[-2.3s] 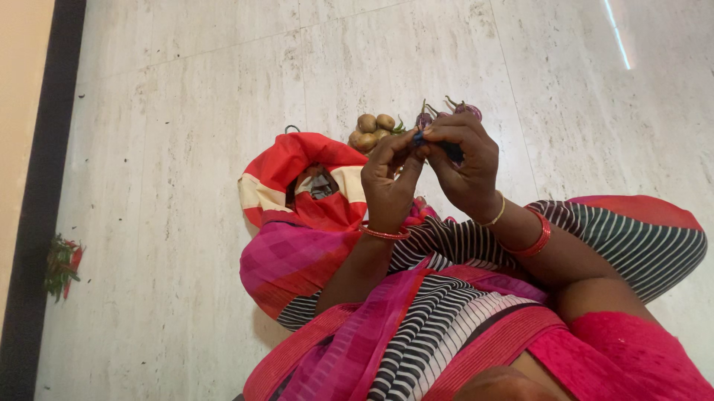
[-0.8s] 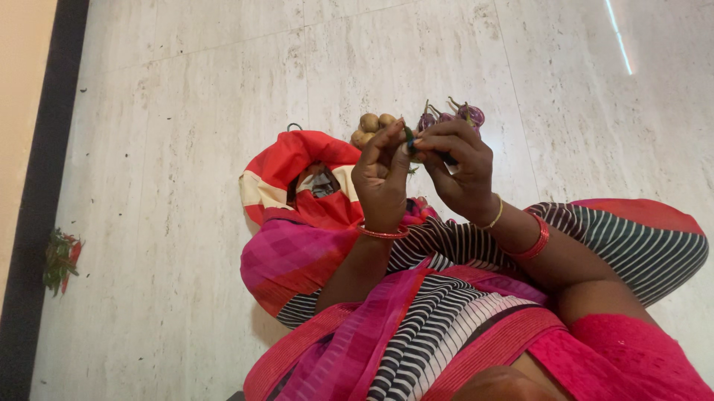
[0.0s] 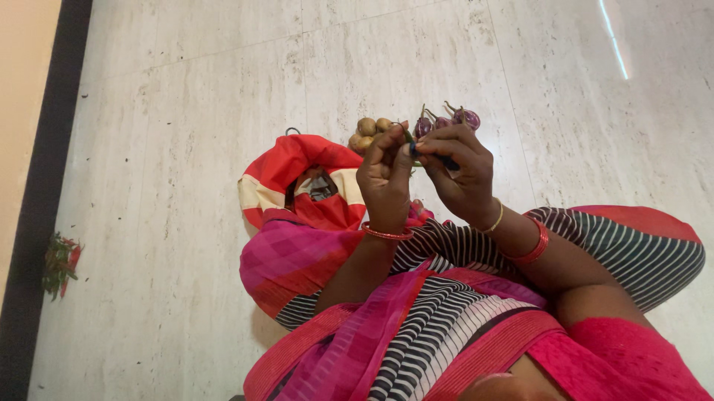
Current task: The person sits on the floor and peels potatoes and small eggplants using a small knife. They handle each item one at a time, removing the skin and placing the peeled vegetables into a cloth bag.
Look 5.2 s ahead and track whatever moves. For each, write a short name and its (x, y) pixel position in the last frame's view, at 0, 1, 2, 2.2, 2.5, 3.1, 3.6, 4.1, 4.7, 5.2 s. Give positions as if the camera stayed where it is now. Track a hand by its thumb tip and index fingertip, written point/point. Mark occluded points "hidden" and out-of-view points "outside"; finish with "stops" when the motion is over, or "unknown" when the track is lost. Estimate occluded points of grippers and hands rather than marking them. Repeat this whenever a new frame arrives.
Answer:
green chili: (409, 140) (404, 133) (414, 135) (415, 139) (403, 138) (403, 138) (403, 139) (403, 137) (404, 136) (425, 132)
small dark blue cloth: (437, 157) (431, 153) (439, 147) (442, 147) (428, 155) (446, 145) (431, 155) (445, 145) (434, 152) (448, 141)
left hand: (409, 149)/(403, 128) (405, 146)/(393, 120) (420, 153)/(413, 126) (425, 152)/(418, 129) (406, 149)/(394, 127) (430, 155)/(423, 136) (404, 148)/(391, 125) (427, 154)/(422, 134) (405, 146)/(397, 123) (425, 152)/(419, 127)
right hand: (420, 155)/(423, 146) (415, 150)/(414, 139) (424, 144)/(422, 135) (423, 144)/(424, 135) (415, 151)/(413, 142) (429, 140)/(432, 136) (412, 151)/(414, 141) (428, 139)/(429, 132) (416, 146)/(416, 138) (431, 134)/(432, 127)

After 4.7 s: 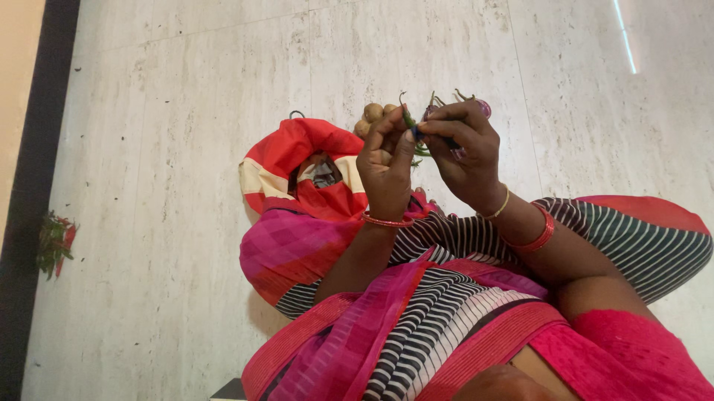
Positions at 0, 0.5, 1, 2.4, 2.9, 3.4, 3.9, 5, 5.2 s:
green chili: (411, 124) (432, 120) (413, 122) hidden (411, 125) (417, 122) hidden hidden hidden
small dark blue cloth: (442, 140) (457, 129) (444, 137) (453, 133) (443, 139) (445, 138) (453, 133) stops
left hand: (411, 134)/(403, 110) (431, 141)/(427, 115) (413, 136)/(403, 111) (432, 147)/(427, 111) (417, 139)/(406, 106) (417, 139)/(410, 110) (433, 141)/(432, 121) (431, 144)/(426, 117) (431, 143)/(426, 118)
right hand: (423, 134)/(424, 125) (439, 122)/(441, 115) (425, 133)/(427, 124) (436, 127)/(436, 118) (426, 135)/(425, 127) (426, 134)/(426, 125) (436, 127)/(436, 118) stops

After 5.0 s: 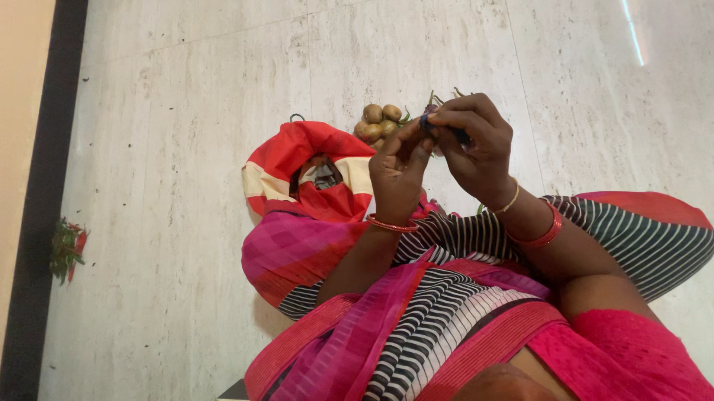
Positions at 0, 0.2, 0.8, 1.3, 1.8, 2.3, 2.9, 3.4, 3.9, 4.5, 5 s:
small dark blue cloth: (451, 133) (450, 132) (437, 142) (444, 138) stops
left hand: (428, 143)/(423, 117) (428, 143)/(423, 118) (408, 135)/(402, 115) (423, 143)/(419, 118) (418, 139)/(412, 117) (410, 134)/(403, 113) (421, 140)/(419, 124) (407, 138)/(398, 116) (421, 142)/(417, 117) (411, 139)/(405, 116) (413, 138)/(410, 118)
right hand: (431, 125)/(433, 116) (430, 128)/(431, 119) (418, 137)/(419, 129) stops

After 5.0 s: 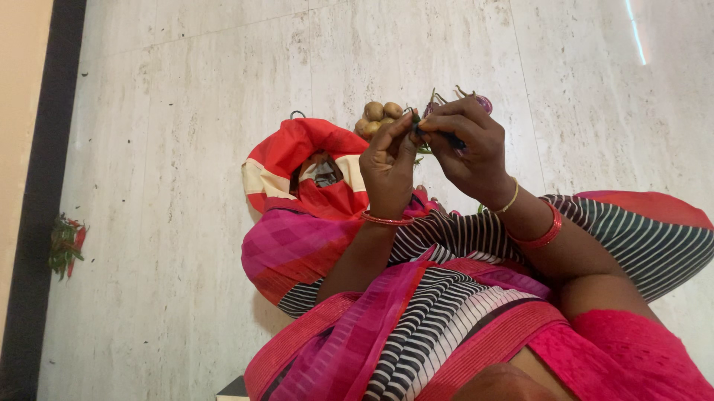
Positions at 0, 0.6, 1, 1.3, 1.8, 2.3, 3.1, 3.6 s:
green chili: (416, 121) (414, 121) (414, 118) (421, 114) (423, 113) (425, 113) (424, 101) hidden
small dark blue cloth: (444, 137) (443, 136) (439, 139) (443, 136) (447, 134) (449, 134) (445, 112) (423, 121)
left hand: (414, 136)/(411, 116) (415, 134)/(410, 115) (410, 133)/(407, 118) (417, 135)/(416, 118) (424, 140)/(419, 121) (427, 141)/(419, 122) (420, 131)/(420, 113) (395, 120)/(395, 109)
right hand: (423, 133)/(424, 123) (422, 132)/(423, 122) (420, 135)/(420, 126) (424, 133)/(424, 123) (427, 129)/(428, 120) (428, 130)/(429, 121) (425, 113)/(426, 102) (416, 133)/(412, 125)

